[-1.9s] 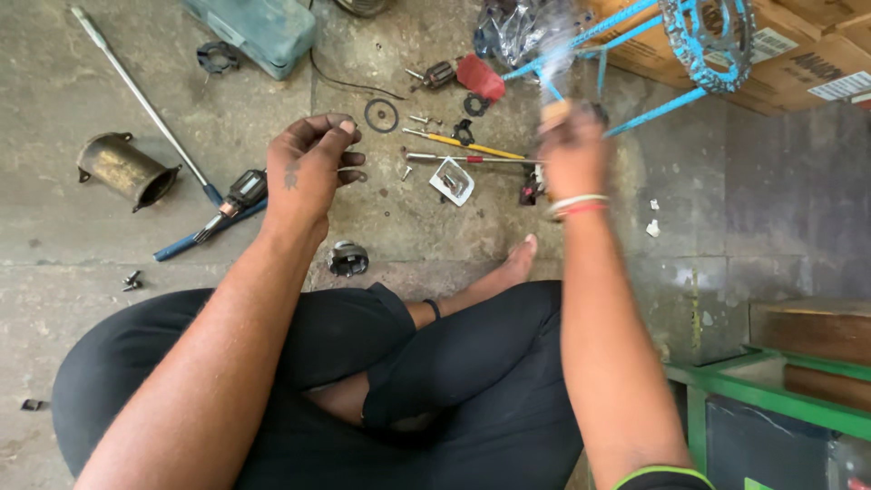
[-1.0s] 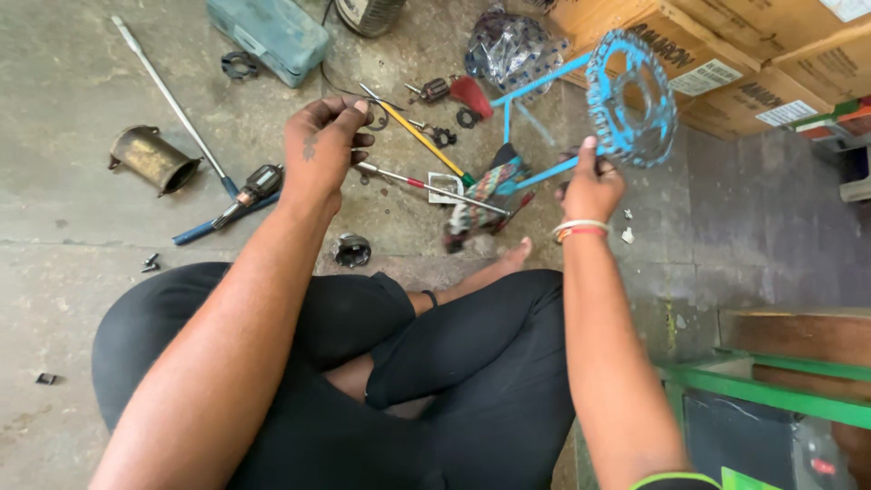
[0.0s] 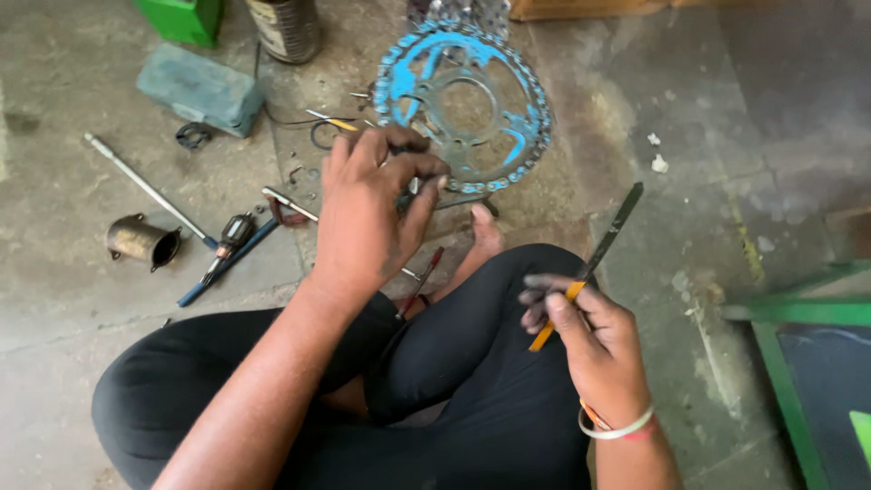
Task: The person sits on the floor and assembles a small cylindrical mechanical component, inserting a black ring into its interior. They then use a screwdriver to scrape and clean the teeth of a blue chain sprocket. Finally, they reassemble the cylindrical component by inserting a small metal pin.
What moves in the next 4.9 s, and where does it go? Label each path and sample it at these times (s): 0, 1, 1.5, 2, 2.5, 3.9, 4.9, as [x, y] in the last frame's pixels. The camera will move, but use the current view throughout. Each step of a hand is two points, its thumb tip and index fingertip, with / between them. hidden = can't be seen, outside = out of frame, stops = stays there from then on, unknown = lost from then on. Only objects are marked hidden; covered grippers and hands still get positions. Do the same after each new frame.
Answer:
black and orange hacksaw blade: [592, 263] [531, 251] [490, 214] [484, 215] [483, 219] [487, 221] [462, 208]
left hand: [432, 190]/[436, 174] [465, 200]/[474, 181] [462, 205]/[471, 186] [463, 207]/[472, 188] [462, 205]/[475, 186] [470, 206]/[479, 189] [460, 209]/[470, 191]
right hand: [553, 296]/[533, 276] [531, 289]/[536, 230] [506, 276]/[508, 222] [499, 280]/[502, 224] [493, 281]/[497, 227] [510, 292]/[511, 233] [486, 296]/[490, 228]

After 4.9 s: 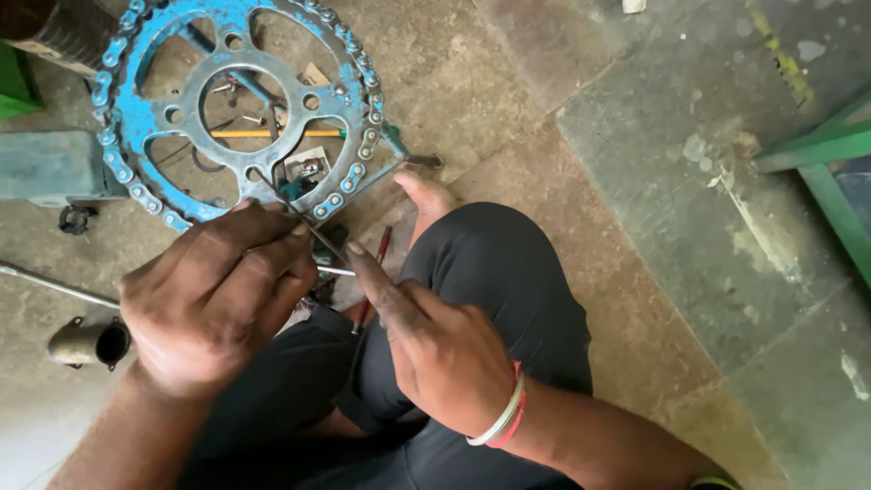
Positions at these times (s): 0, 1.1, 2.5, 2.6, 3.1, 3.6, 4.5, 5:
black and orange hacksaw blade: [323, 238] [322, 235] [337, 221] [345, 246] [343, 233] [403, 230] [354, 240] [346, 233]
left hand: [306, 252]/[296, 236] [311, 249]/[297, 232] [319, 262]/[302, 237] [316, 263]/[303, 238] [314, 266]/[296, 240] [319, 260]/[305, 237] [324, 258]/[305, 233] [318, 242]/[257, 224]
right hand: [398, 325]/[364, 250] [387, 303]/[354, 239] [395, 296]/[370, 226] [403, 310]/[368, 247] [394, 294]/[359, 224] [442, 310]/[431, 245] [403, 302]/[378, 242] [400, 307]/[375, 242]

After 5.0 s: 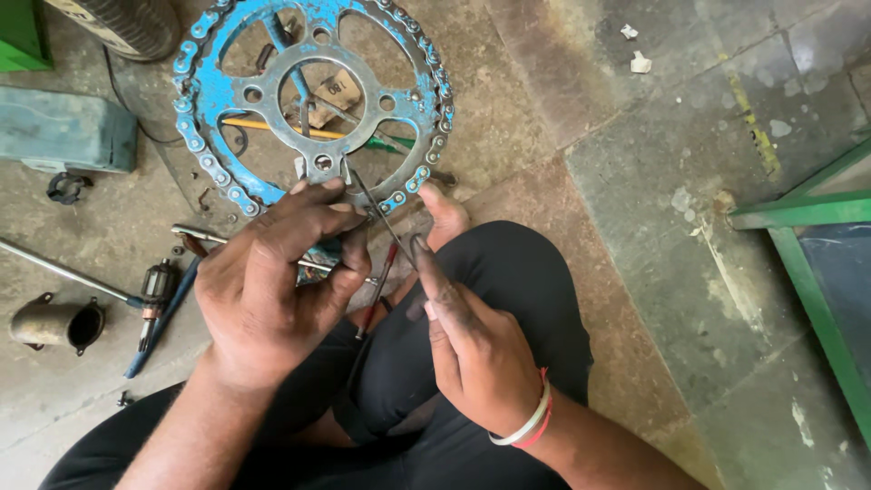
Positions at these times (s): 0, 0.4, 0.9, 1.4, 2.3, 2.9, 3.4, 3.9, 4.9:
black and orange hacksaw blade: [391, 231] [384, 236] [397, 249] [407, 241] [434, 234] [408, 241] [410, 249] [418, 253] [409, 245]
left hand: [371, 236]/[327, 208] [368, 237]/[333, 218] [363, 243]/[344, 212] [356, 237]/[363, 202] [374, 214]/[379, 181] [361, 226]/[354, 208] [364, 228]/[353, 200] stops
right hand: [432, 311]/[421, 243] [431, 317]/[414, 247] [439, 323]/[420, 251] [444, 321]/[432, 253] [477, 318]/[467, 262] [444, 322]/[432, 253] [447, 321]/[430, 254] [460, 326]/[442, 256] [460, 320]/[439, 253]

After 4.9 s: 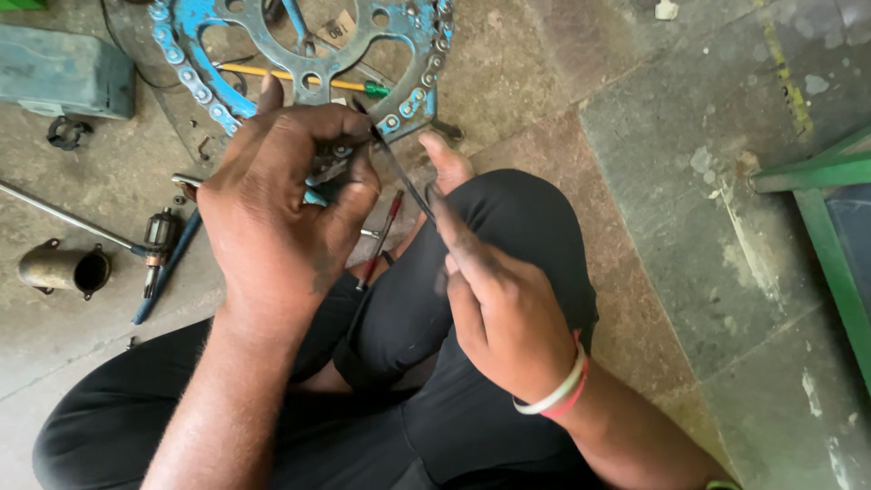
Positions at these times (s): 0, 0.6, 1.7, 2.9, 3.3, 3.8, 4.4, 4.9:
black and orange hacksaw blade: [406, 181] [355, 93] [361, 95] [355, 92] [378, 129] [596, 172] [640, 163] [403, 114]
left hand: [362, 155]/[348, 125] [364, 153]/[350, 134] [360, 155]/[343, 150] [360, 159]/[345, 150] [353, 161]/[340, 155] [352, 149]/[337, 151] [361, 159]/[345, 126] [350, 148]/[340, 122]
right hand: [458, 262]/[436, 190] [409, 199]/[392, 111] [402, 201]/[394, 110] [404, 191]/[386, 119] [433, 244]/[419, 165] [564, 317]/[600, 212] [554, 347]/[571, 148] [444, 212]/[429, 118]

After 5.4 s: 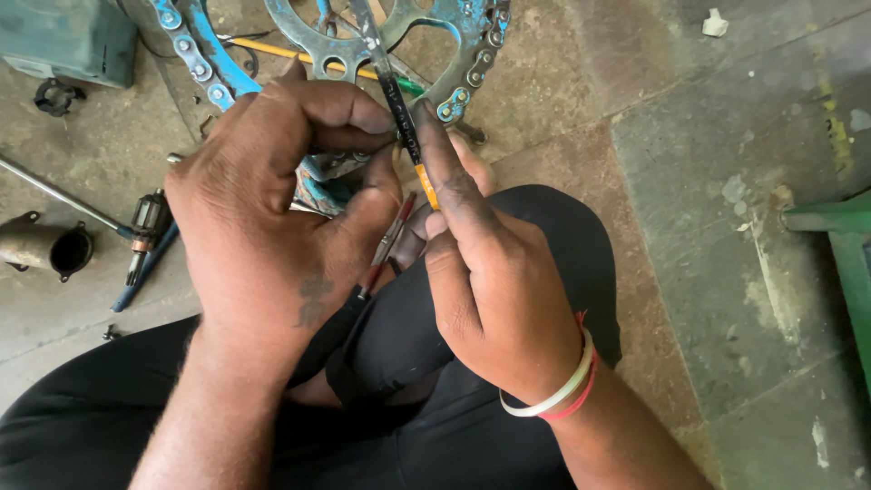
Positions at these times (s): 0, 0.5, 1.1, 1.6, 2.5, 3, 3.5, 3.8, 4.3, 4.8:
black and orange hacksaw blade: [399, 109] [393, 86] [477, 213] [407, 107] [403, 112] [396, 96] [459, 221] [434, 135] [408, 123] [400, 111]
left hand: [375, 151]/[361, 117] [395, 157]/[374, 144] [377, 161]/[363, 153] [375, 159]/[359, 156] [371, 164]/[362, 141] [375, 164]/[364, 166] [356, 168]/[356, 168] [351, 157]/[354, 154] [356, 164]/[356, 157] [365, 174]/[363, 170]
right hand: [443, 230]/[433, 112] [440, 235]/[437, 127] [516, 318]/[506, 230] [440, 209]/[436, 113] [443, 211]/[437, 105] [439, 220]/[435, 102] [497, 324]/[485, 264] [468, 235]/[457, 138] [445, 212]/[433, 107] [436, 225]/[437, 123]

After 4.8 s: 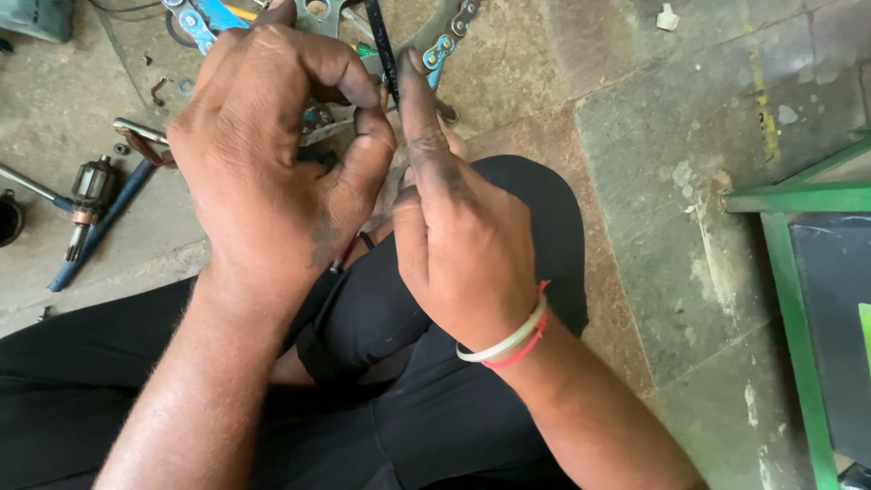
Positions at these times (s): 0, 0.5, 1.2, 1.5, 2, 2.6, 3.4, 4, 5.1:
black and orange hacksaw blade: [385, 54] [413, 179] [401, 89] [399, 80] [385, 53] [431, 175] [419, 68] [391, 38] [394, 33]
left hand: [347, 123]/[347, 113] [343, 121]/[348, 114] [340, 101]/[337, 78] [344, 101]/[342, 76] [346, 94]/[346, 74] [347, 98]/[349, 95] [365, 91]/[370, 34] [364, 89]/[366, 49] [361, 69]/[350, 71]
right hand: [418, 180]/[424, 67] [444, 299]/[444, 234] [437, 209]/[437, 105] [436, 197]/[437, 100] [439, 190]/[428, 76] [454, 282]/[457, 206] [447, 195]/[455, 90] [441, 176]/[433, 70] [443, 176]/[436, 67]

